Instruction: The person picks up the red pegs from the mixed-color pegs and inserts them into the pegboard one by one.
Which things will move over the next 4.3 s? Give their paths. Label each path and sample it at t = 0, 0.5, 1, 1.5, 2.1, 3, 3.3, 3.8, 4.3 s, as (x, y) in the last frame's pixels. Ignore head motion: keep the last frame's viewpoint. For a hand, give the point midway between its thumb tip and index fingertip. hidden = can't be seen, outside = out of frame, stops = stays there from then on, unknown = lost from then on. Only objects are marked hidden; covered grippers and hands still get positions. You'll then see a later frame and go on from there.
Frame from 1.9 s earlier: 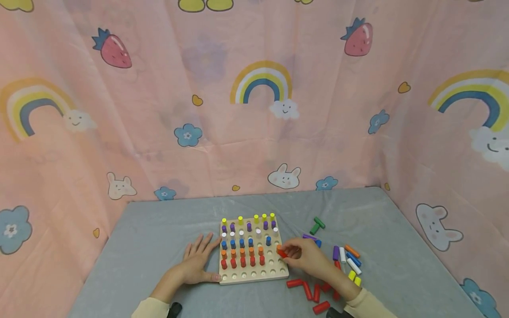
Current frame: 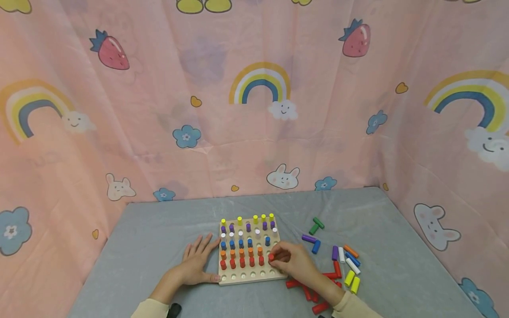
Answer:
right hand: (276, 258) (276, 258) (277, 257) (286, 253) (311, 254) (330, 270) (330, 272) (326, 272) (326, 271)

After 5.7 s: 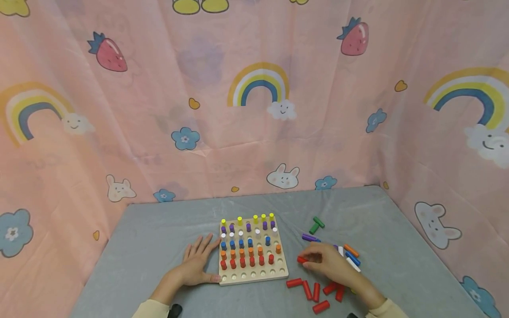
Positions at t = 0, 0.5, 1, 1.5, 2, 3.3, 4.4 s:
red peg: (303, 260) (296, 256) (290, 254) (286, 253) (284, 253) (281, 255) (280, 257)
right hand: (306, 259) (300, 256) (295, 255) (291, 253) (289, 253) (286, 254) (293, 254)

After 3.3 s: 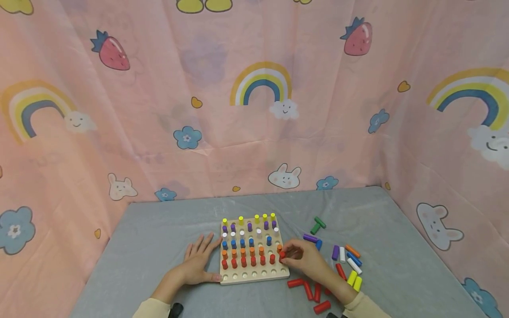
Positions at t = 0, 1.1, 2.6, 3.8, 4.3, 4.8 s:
red peg: (296, 283) (296, 283) (296, 283) (292, 277) (287, 274) (278, 273)
right hand: (288, 255) (295, 254) (297, 282) (293, 275) (289, 273) (281, 272)

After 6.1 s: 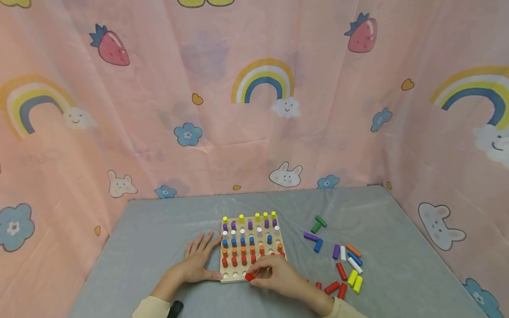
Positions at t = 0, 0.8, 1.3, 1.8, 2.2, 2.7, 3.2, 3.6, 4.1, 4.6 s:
red peg: (251, 277) (234, 270) (227, 272) stops
right hand: (255, 276) (239, 270) (233, 272) (232, 272) (231, 271) (232, 272) (231, 271) (231, 271) (233, 269) (245, 269)

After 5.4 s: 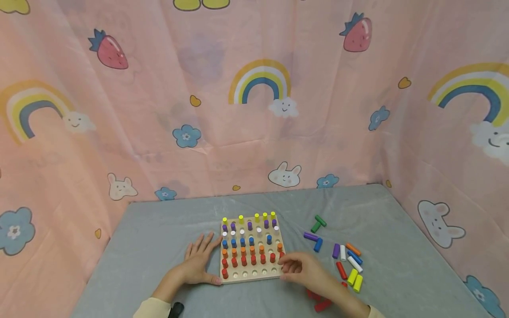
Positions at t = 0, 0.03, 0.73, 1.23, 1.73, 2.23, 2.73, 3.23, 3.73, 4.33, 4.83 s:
red peg: (341, 270) (341, 270) (341, 270) (341, 270) (341, 269) (335, 271) (335, 271) (333, 264) (319, 257) (297, 254) (283, 255)
right hand: (285, 269) (287, 268) (322, 268) (338, 266) (342, 268) (338, 271) (338, 271) (336, 264) (322, 256) (302, 253) (289, 254)

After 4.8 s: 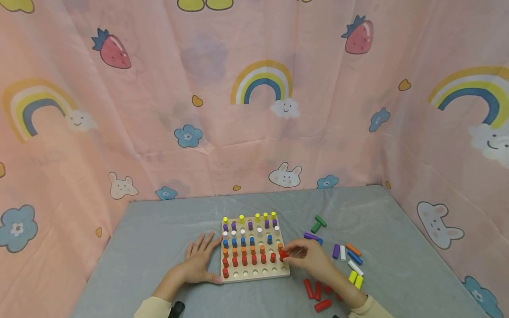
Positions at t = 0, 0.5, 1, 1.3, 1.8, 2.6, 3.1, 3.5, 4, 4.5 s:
red peg: (284, 254) (274, 257) (266, 259) (262, 260) (253, 262) (240, 266) (237, 268) stops
right hand: (289, 254) (279, 258) (272, 260) (267, 260) (258, 262) (246, 266) (242, 268) stops

